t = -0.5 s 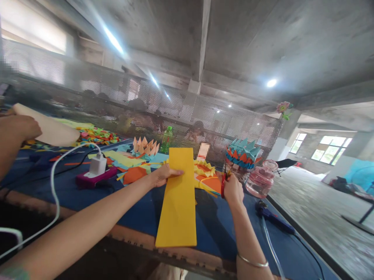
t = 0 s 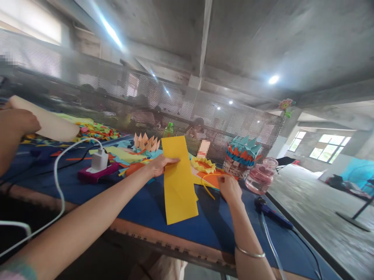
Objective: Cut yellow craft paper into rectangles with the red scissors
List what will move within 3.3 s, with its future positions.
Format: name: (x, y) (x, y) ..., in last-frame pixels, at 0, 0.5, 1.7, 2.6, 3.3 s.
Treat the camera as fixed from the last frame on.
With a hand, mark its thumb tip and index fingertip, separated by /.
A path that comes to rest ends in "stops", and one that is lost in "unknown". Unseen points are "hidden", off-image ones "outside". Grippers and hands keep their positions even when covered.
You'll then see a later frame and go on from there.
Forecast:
red and yellow scissors: (223, 180) (233, 195) stops
long yellow paper strip: (178, 180) (178, 199) (194, 177) (208, 177) (198, 183)
yellow paper sheet: (172, 162) (172, 162) (172, 162) (172, 162) (183, 177)
left hand: (181, 160)/(182, 156) (188, 175)/(190, 173) (165, 149)/(163, 146) (174, 163)/(171, 161) (180, 176)/(181, 170)
right hand: (219, 177)/(219, 180) (196, 181)/(192, 181) (203, 170)/(202, 173) (211, 170)/(210, 171) (204, 173)/(203, 173)

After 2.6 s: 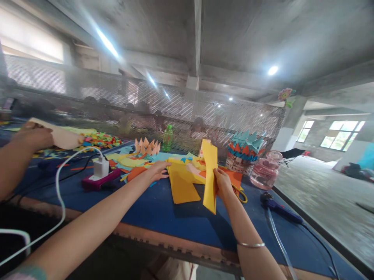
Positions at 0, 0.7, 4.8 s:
long yellow paper strip: (210, 176) (201, 183) hidden
left hand: (175, 164)/(172, 163) (182, 177)/(183, 172) unknown
right hand: (213, 169)/(211, 170) (206, 172)/(205, 172) (207, 194)/(208, 197)

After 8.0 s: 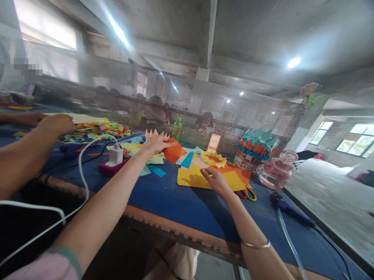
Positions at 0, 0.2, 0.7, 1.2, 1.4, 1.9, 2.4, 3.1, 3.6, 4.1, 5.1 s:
small orange paper piece: (174, 151) (190, 172) (199, 167) (195, 170) (194, 172) (188, 163) (188, 164) (187, 164) (187, 162) (177, 161) (179, 170)
left hand: (179, 147)/(177, 148) (192, 162)/(191, 164) (194, 167)/(193, 165) (192, 169)/(193, 165) (192, 171)/(192, 168) (187, 158)/(187, 155) (188, 158)/(188, 157) (188, 160)/(188, 160) (186, 156)/(184, 157) (182, 155)/(179, 155) (186, 163)/(180, 166)
right hand: (201, 171)/(200, 174) (199, 169)/(199, 177) (214, 164)/(213, 169) (234, 179)/(232, 174) (225, 177)/(225, 173) (203, 179)/(206, 177) (202, 177)/(206, 174) (205, 176)/(208, 171) (212, 171)/(208, 170) (216, 170)/(211, 169) (212, 167)/(208, 166)

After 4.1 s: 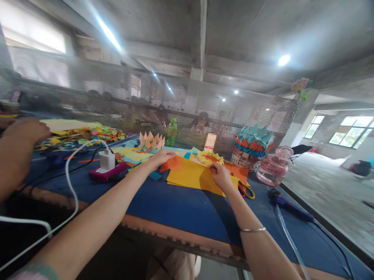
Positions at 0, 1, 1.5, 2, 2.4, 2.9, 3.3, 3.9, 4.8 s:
long yellow paper strip: (199, 175) (203, 175) (204, 177) (204, 180) (204, 180) (205, 182) stops
small orange paper piece: (171, 163) (172, 174) (173, 180) stops
left hand: (178, 156)/(176, 157) (182, 165)/(177, 168) (183, 168)/(173, 169) stops
right hand: (213, 170)/(209, 169) (209, 167)/(205, 166) (200, 169)/(199, 164) (195, 172)/(187, 161) stops

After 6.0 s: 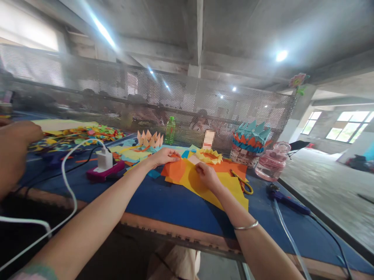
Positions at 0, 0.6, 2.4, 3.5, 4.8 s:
small orange paper piece: (175, 170) (179, 175) (186, 173) stops
left hand: (181, 161)/(180, 158) (183, 167)/(183, 164) (186, 171)/(181, 170) (189, 169)/(185, 170) (190, 170)/(190, 169)

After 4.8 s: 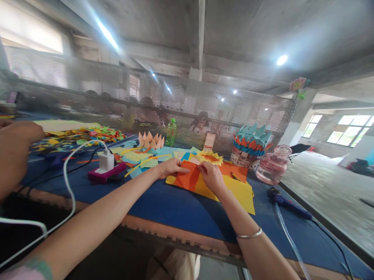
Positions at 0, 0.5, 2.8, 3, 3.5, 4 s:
long yellow paper strip: (214, 187) (215, 185) (202, 169) (201, 159) stops
small orange paper piece: (188, 176) (187, 176) (178, 164) (177, 158) stops
left hand: (191, 172)/(191, 172) (192, 178)/(187, 178) (183, 165)/(179, 165) (182, 159)/(180, 159) stops
right hand: (199, 167)/(198, 170) (199, 166)/(199, 170) (242, 159)/(241, 162) (260, 181)/(260, 185) (273, 197)/(284, 207) (292, 210)/(297, 216)

